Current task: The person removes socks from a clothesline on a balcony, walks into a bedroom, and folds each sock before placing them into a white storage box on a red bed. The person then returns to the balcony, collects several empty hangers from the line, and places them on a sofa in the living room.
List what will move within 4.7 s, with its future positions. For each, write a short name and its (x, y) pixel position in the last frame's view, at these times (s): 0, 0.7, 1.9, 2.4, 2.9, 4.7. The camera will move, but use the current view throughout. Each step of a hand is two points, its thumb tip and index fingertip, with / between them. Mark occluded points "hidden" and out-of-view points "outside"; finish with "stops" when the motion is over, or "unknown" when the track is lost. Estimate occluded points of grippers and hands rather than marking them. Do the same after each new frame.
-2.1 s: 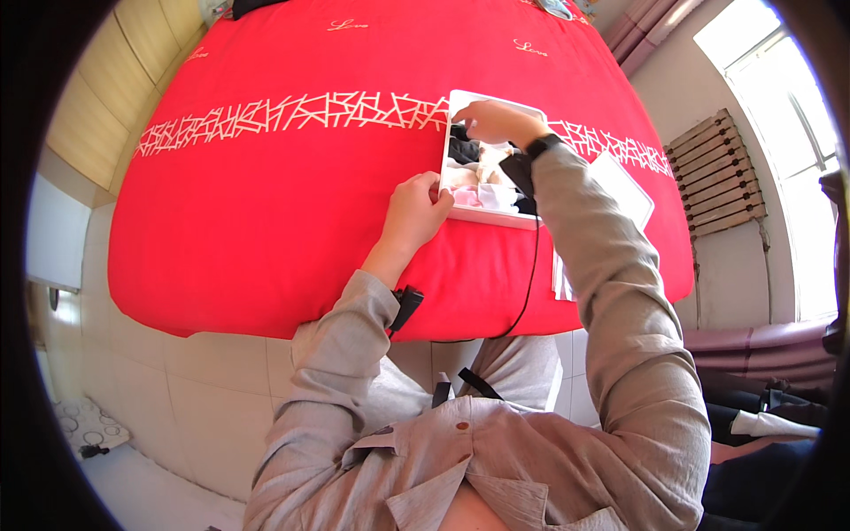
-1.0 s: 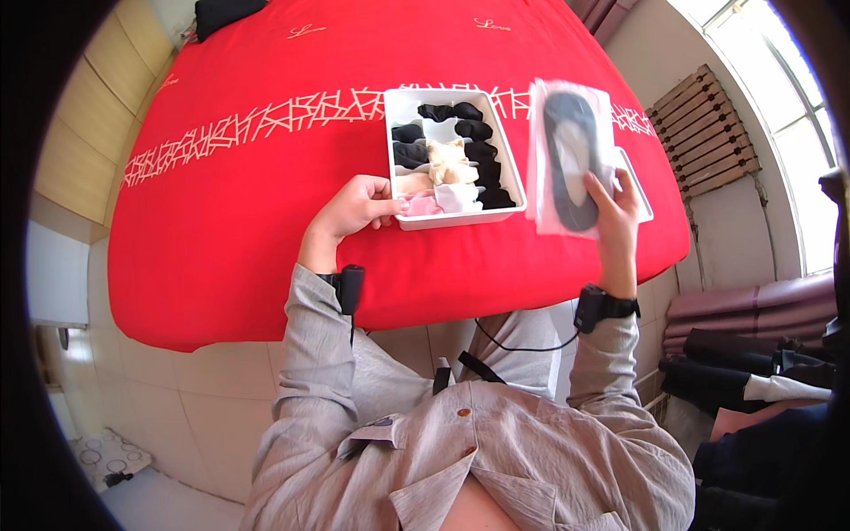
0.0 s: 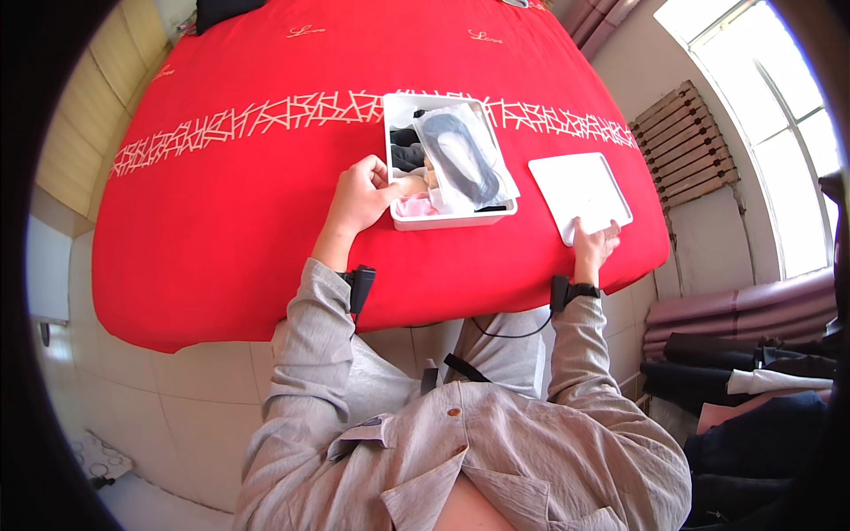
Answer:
white storage box: (449, 163) (449, 163) (454, 169) (627, 270) (645, 422) hidden
white box lid: (580, 195) (444, 153) (449, 161) (630, 267) (648, 428) hidden
left hand: (400, 183)/(385, 183) (399, 171)/(391, 171) (407, 185)/(399, 182) (518, 269)/(521, 231) (478, 291)/(513, 238) (167, 345)/(164, 357)
right hand: (581, 223)/(613, 220) (504, 164)/(506, 151) (500, 201)/(499, 205) (605, 314)/(596, 301) (627, 426)/(622, 422) (569, 267)/(575, 251)

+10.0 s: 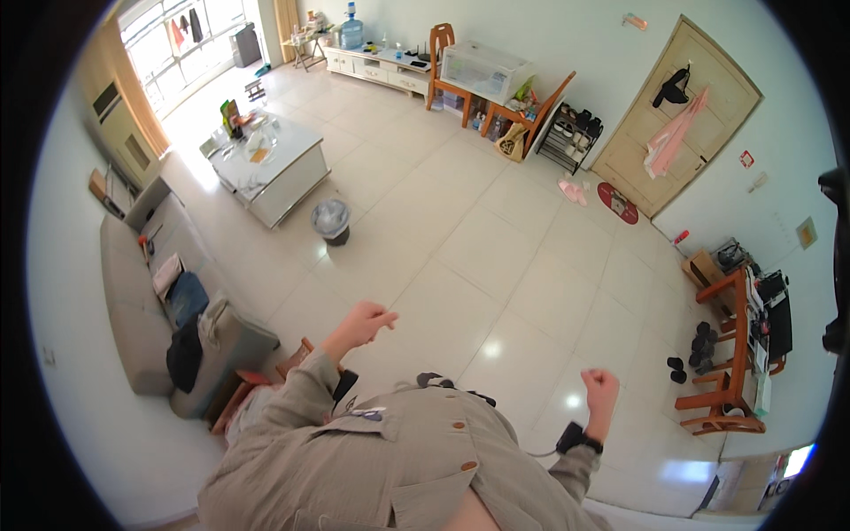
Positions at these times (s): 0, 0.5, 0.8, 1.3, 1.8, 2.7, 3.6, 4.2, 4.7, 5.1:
left hand: (397, 318)/(387, 329) (385, 191)/(383, 198) (424, 112)/(420, 118) (388, 87)/(386, 91) (378, 52)/(378, 55) (333, 41)/(333, 43) (283, 40)/(284, 41) (239, 47)/(240, 48) (208, 61)/(209, 62) (180, 77)/(182, 78)
right hand: (585, 373)/(588, 379) (524, 171)/(527, 174) (541, 154)/(542, 160) (471, 64)/(474, 66) (441, 43)/(443, 45) (379, 16)/(381, 17) (307, 12)/(308, 14) (266, 23)/(267, 24) (229, 34)/(230, 34) (199, 40)/(200, 41)

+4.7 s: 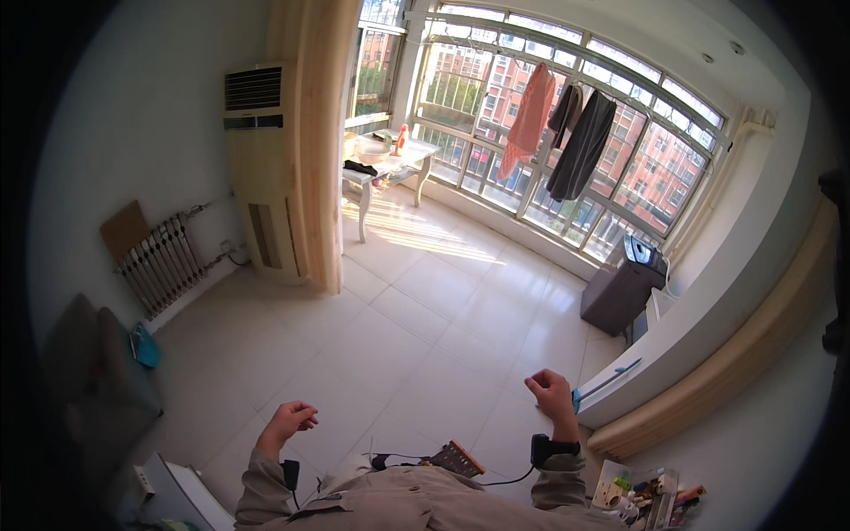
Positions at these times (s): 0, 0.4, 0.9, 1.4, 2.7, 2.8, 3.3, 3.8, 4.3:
silver metal hanger: hidden hidden hidden (517, 56) (493, 125) (493, 136) (511, 148) (523, 149) (520, 147)
left hand: (312, 410)/(314, 414) (290, 292)/(291, 300) (384, 193)/(384, 198) (384, 181)/(386, 187) (477, 122)/(484, 122) (483, 131)/(489, 132) (493, 139)/(497, 136) (495, 138)/(500, 130) (499, 130)/(497, 132)
right hand: (528, 382)/(532, 383) (478, 233)/(485, 235) (512, 134)/(512, 142) (518, 51)/(531, 57) (474, 130)/(479, 132) (475, 143)/(490, 141) (497, 129)/(497, 131) (510, 133)/(503, 141) (495, 127)/(497, 137)

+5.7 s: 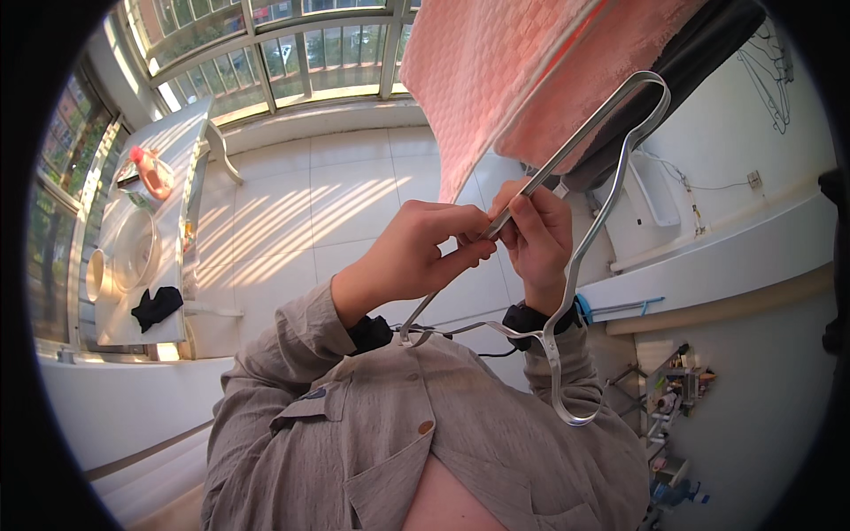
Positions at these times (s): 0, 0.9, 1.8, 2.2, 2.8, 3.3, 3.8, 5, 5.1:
silver metal hanger: (545, 252) (418, 171) (170, 103) (147, 150) (164, 135) (169, 87) (133, 147) (94, 240) (92, 237)
silver metal hanger: hidden hidden hidden hidden hidden hidden (141, 145) (96, 236) (93, 233)
left hand: (491, 249)/(487, 244) (361, 158)/(357, 162) (192, 181)/(185, 139) (165, 190)/(172, 176) (182, 175)/(197, 163) (193, 116)/(207, 110) (185, 154)/(196, 154) (121, 255)/(132, 252) (112, 253)/(129, 247)
right hand: (522, 195)/(495, 217) (444, 285)/(411, 189) (139, 131)/(152, 149) unknown

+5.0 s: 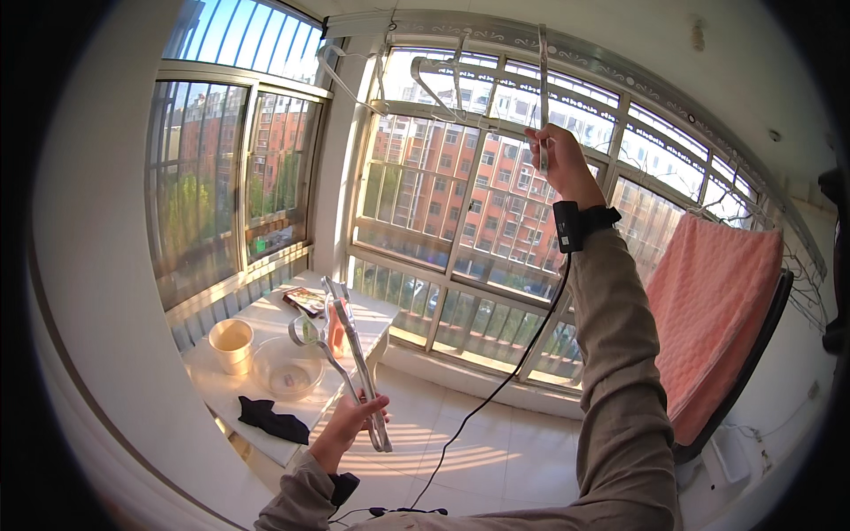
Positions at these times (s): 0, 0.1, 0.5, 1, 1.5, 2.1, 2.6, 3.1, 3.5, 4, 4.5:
silver metal hanger: (352, 358) (356, 356) (374, 333) (319, 337) (303, 340) (294, 334) (311, 309) (292, 319) (277, 342) (250, 353) (345, 342)
silver metal hanger: (359, 358) (363, 355) (379, 331) (325, 336) (308, 340) (298, 334) (316, 308) (296, 318) (281, 341) (254, 351) (351, 339)
silver metal hanger: (543, 100) (533, 126) (396, 314) (331, 332) (313, 339) (302, 333) (323, 306) (301, 316) (284, 339) (257, 349) (357, 337)
silver metal hanger: (441, 82) (441, 82) (441, 82) (441, 82) (441, 82) (432, 108) (342, 310) (313, 318) (295, 337) (268, 346) (362, 336)
silver metal hanger: (353, 73) (353, 73) (353, 73) (353, 73) (353, 73) (353, 73) (353, 73) (353, 73) (353, 73) (382, 76) (373, 338)
left hand: (385, 397)/(380, 399) (385, 390)/(382, 393) (406, 363)/(409, 370) (366, 381)/(368, 371) (346, 386)/(337, 375) (332, 379)/(325, 367) (355, 351)/(349, 345) (331, 363)/(328, 358) (320, 387)/(317, 380) (297, 397)/(292, 389) (384, 391)/(382, 381)
right hand: (538, 132)/(539, 134) (527, 164)/(528, 166) (410, 381)/(408, 360) (386, 413)/(372, 366) (461, 54)/(467, 89) (422, 148)/(420, 145) (348, 377)/(338, 358) (346, 353)/(339, 322) (375, 50)/(386, 68) (362, 100)/(364, 102) (388, 413)/(383, 386)

